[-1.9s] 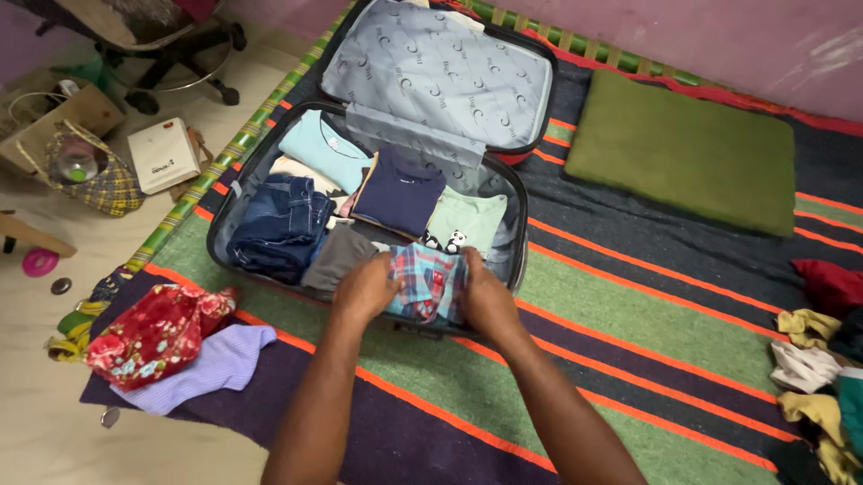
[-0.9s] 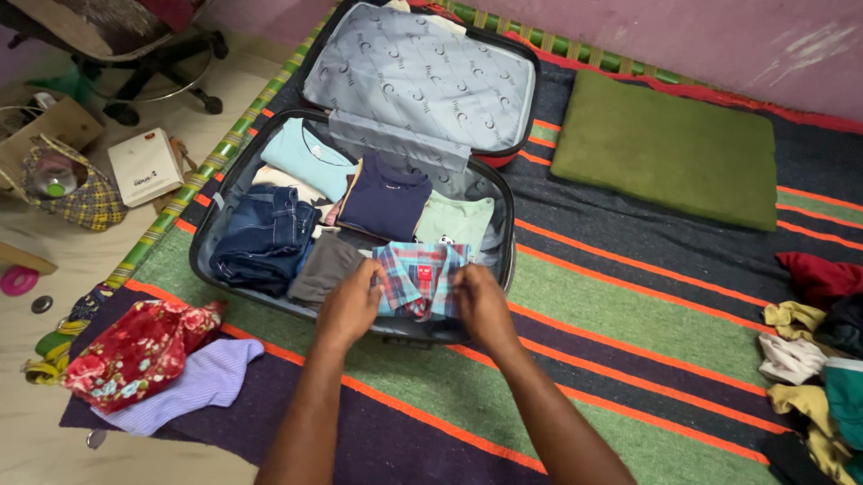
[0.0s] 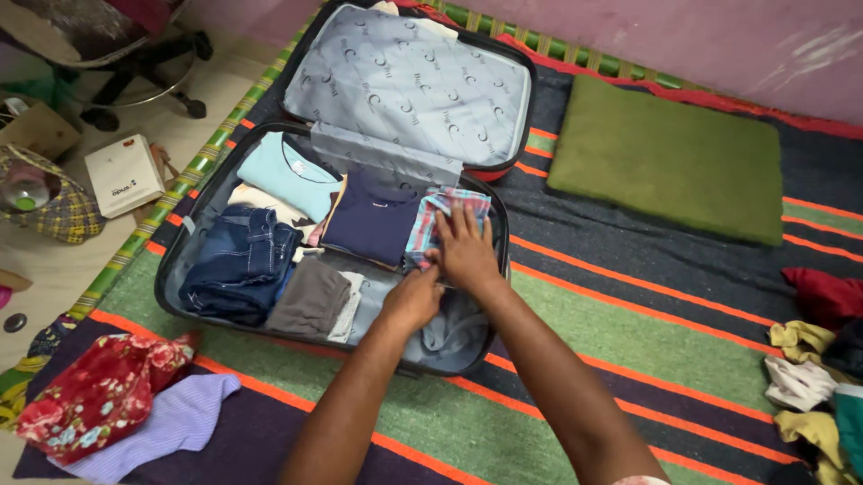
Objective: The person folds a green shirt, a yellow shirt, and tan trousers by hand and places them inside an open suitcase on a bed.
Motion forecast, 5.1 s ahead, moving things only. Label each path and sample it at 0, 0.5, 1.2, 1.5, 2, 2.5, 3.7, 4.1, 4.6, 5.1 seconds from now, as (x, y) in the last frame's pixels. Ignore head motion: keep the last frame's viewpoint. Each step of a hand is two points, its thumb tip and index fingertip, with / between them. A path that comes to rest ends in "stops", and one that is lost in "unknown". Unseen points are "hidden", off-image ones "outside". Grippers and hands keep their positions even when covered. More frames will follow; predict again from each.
blue and red plaid shirt: (442, 226) (440, 237) (458, 244) stops
green sleeveless shirt with white trim: (851, 424) (851, 424) (851, 424) (851, 424) (836, 429) (638, 347) (544, 354) (544, 354) (537, 365) (537, 369)
left hand: (442, 290)/(439, 271) (430, 297)/(428, 267) (631, 417)/(643, 402) (685, 472)/(696, 448) (675, 460)/(677, 445) (606, 384)/(610, 374) (598, 428)/(594, 369) (612, 437)/(631, 396) (625, 413)/(629, 399) (617, 396)/(630, 374)
right hand: (431, 253)/(442, 214) (445, 280)/(452, 243) (706, 470)/(727, 446) (721, 464)/(738, 447) outside (708, 445)/(709, 423) (615, 433)/(606, 410) (621, 425)/(630, 395) (646, 423)/(672, 388) (717, 389)/(715, 382)

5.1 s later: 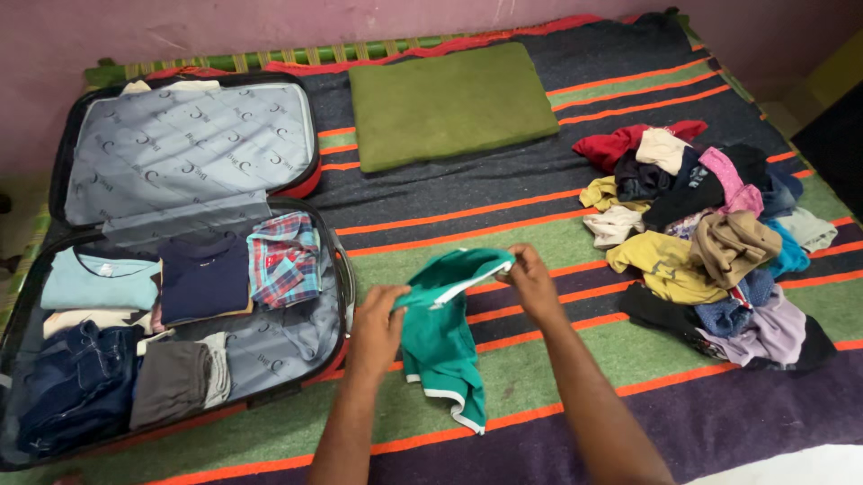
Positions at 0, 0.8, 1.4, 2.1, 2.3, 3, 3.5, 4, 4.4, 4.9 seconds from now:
green sleeveless shirt with white trim: (440, 323) (527, 234) (480, 292) (506, 269) (504, 269) (469, 200) (448, 224) (459, 276) (457, 281) (448, 282)
left hand: (409, 309)/(410, 287) (375, 243)/(386, 212) (378, 244)/(369, 225) (403, 250)/(396, 231) (393, 252)/(395, 233) (369, 147)/(371, 139) (403, 300)/(404, 291) (408, 380)/(407, 367) (403, 324)/(405, 307) (384, 330)/(390, 317)
right hand: (507, 261)/(503, 257) (638, 169)/(638, 158) (647, 194)/(641, 180) (622, 204)/(623, 190) (625, 204)/(623, 195) (580, 125)/(581, 123) (521, 289)/(520, 284) (539, 356)/(540, 350) (497, 325)/(494, 304) (546, 315)/(541, 295)

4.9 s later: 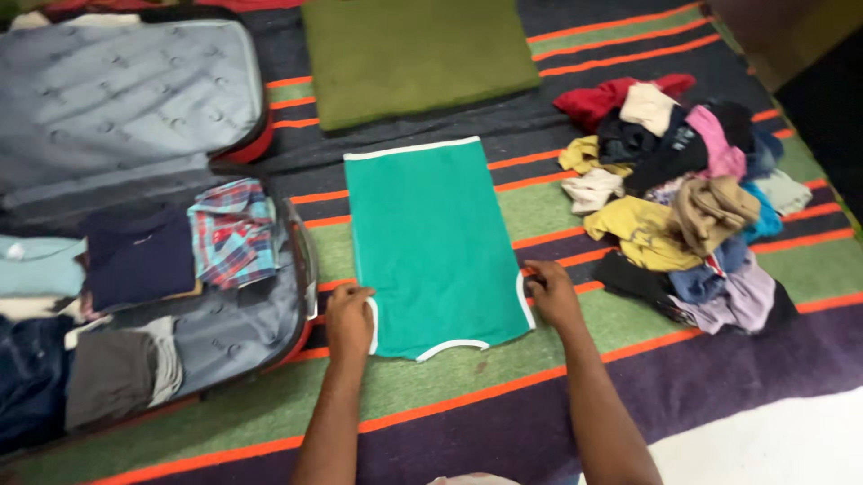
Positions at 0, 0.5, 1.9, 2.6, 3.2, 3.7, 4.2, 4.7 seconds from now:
left hand: (364, 303)/(370, 289) (368, 300)/(369, 290) (364, 300)/(365, 290) (433, 336)/(430, 316) (432, 321)/(432, 295) (436, 272)/(424, 244) (427, 272)/(414, 243) (423, 267)/(410, 237)
right hand: (533, 285)/(529, 263) (525, 278)/(525, 270) (531, 274)/(529, 263) (485, 334)/(481, 312) (479, 307)/(474, 285) (448, 299)/(437, 263) (436, 210)/(450, 172) (435, 216)/(443, 180)

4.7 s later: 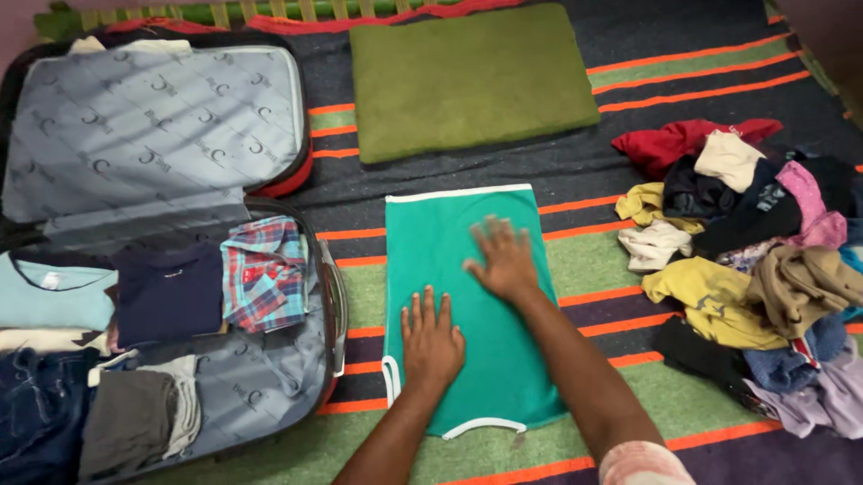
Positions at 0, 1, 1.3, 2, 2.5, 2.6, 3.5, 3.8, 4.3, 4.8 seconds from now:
green sleeveless shirt with white trim: (469, 310) (473, 314) (472, 314) (470, 310) (474, 319) (476, 319) (479, 325) (477, 325) (481, 317) (486, 312)
left hand: (455, 328)/(443, 294) (449, 229)/(422, 201) (461, 249)/(440, 217) (468, 331)/(429, 287) (480, 403)/(459, 346) (478, 405)/(455, 349) (391, 362)/(379, 348) (409, 365)/(392, 350) (405, 285)/(396, 259) (408, 230)/(400, 201)
right hand: (468, 267)/(478, 229) (475, 213)/(497, 181) (470, 237)/(488, 203) (480, 310)/(504, 270) (490, 362)/(510, 318) (495, 365)/(519, 321) (412, 451)/(407, 422) (416, 437)/(404, 417) (427, 431)/(414, 398) (449, 414)/(437, 398)

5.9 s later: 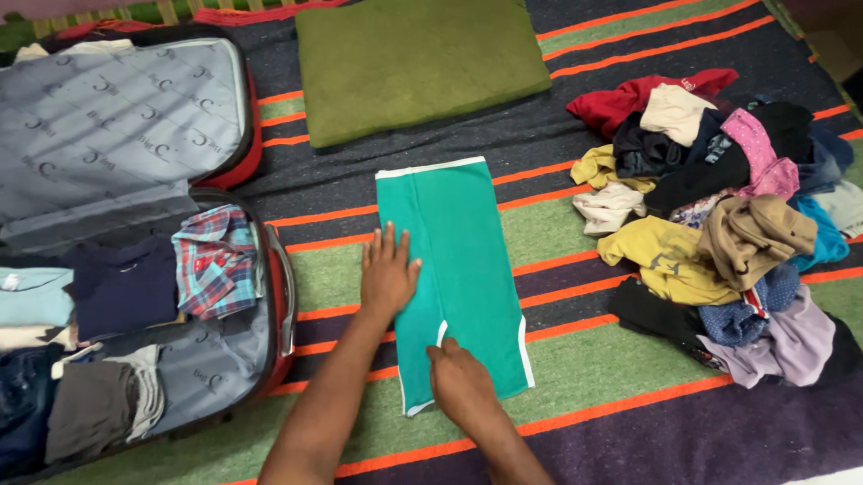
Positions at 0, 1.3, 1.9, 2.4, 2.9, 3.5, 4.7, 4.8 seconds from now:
green sleeveless shirt with white trim: (453, 280) (449, 283) (441, 280) (440, 280) (430, 290) (433, 286) (425, 286) (423, 282)
left hand: (418, 259)/(403, 229) (460, 358)/(442, 320) (490, 262)/(480, 230) (468, 211)/(468, 185) (433, 228)/(430, 194) (418, 221)/(417, 180) (458, 345)/(446, 307) (459, 347)/(449, 312)
right hand: (437, 364)/(430, 348) (510, 338)/(524, 328) (491, 346)/(495, 317) (473, 360)/(460, 338) (459, 374)/(450, 341) (456, 378)/(445, 344) (439, 336)/(447, 298) (424, 321)/(436, 279)

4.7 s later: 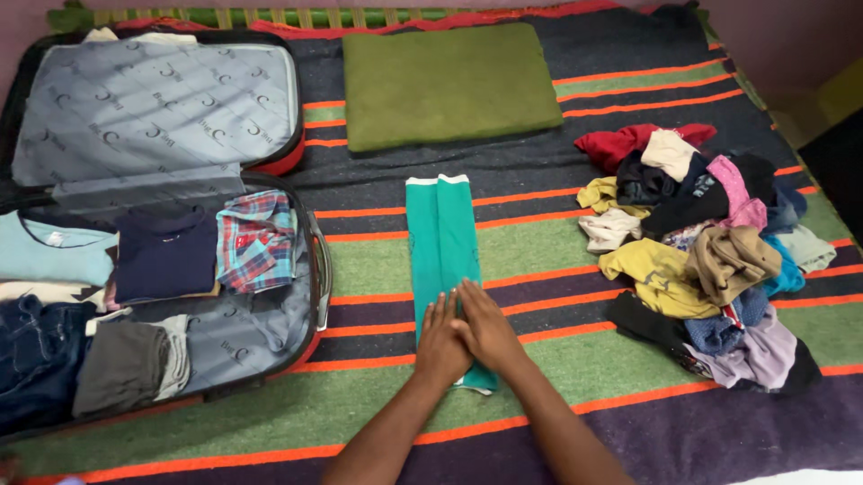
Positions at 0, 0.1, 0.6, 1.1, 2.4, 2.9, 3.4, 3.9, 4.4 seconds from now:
green sleeveless shirt with white trim: (446, 273) (443, 271) (444, 276) (445, 276) (447, 276) (447, 276) (447, 285) stops
right hand: (456, 320)/(465, 286) (442, 307)/(454, 271) (427, 231)/(436, 199) (423, 234)/(444, 199) (445, 194)/(434, 168) (452, 197)/(438, 186) (449, 235)/(441, 237) (452, 247)/(442, 242) (408, 258)/(410, 223)

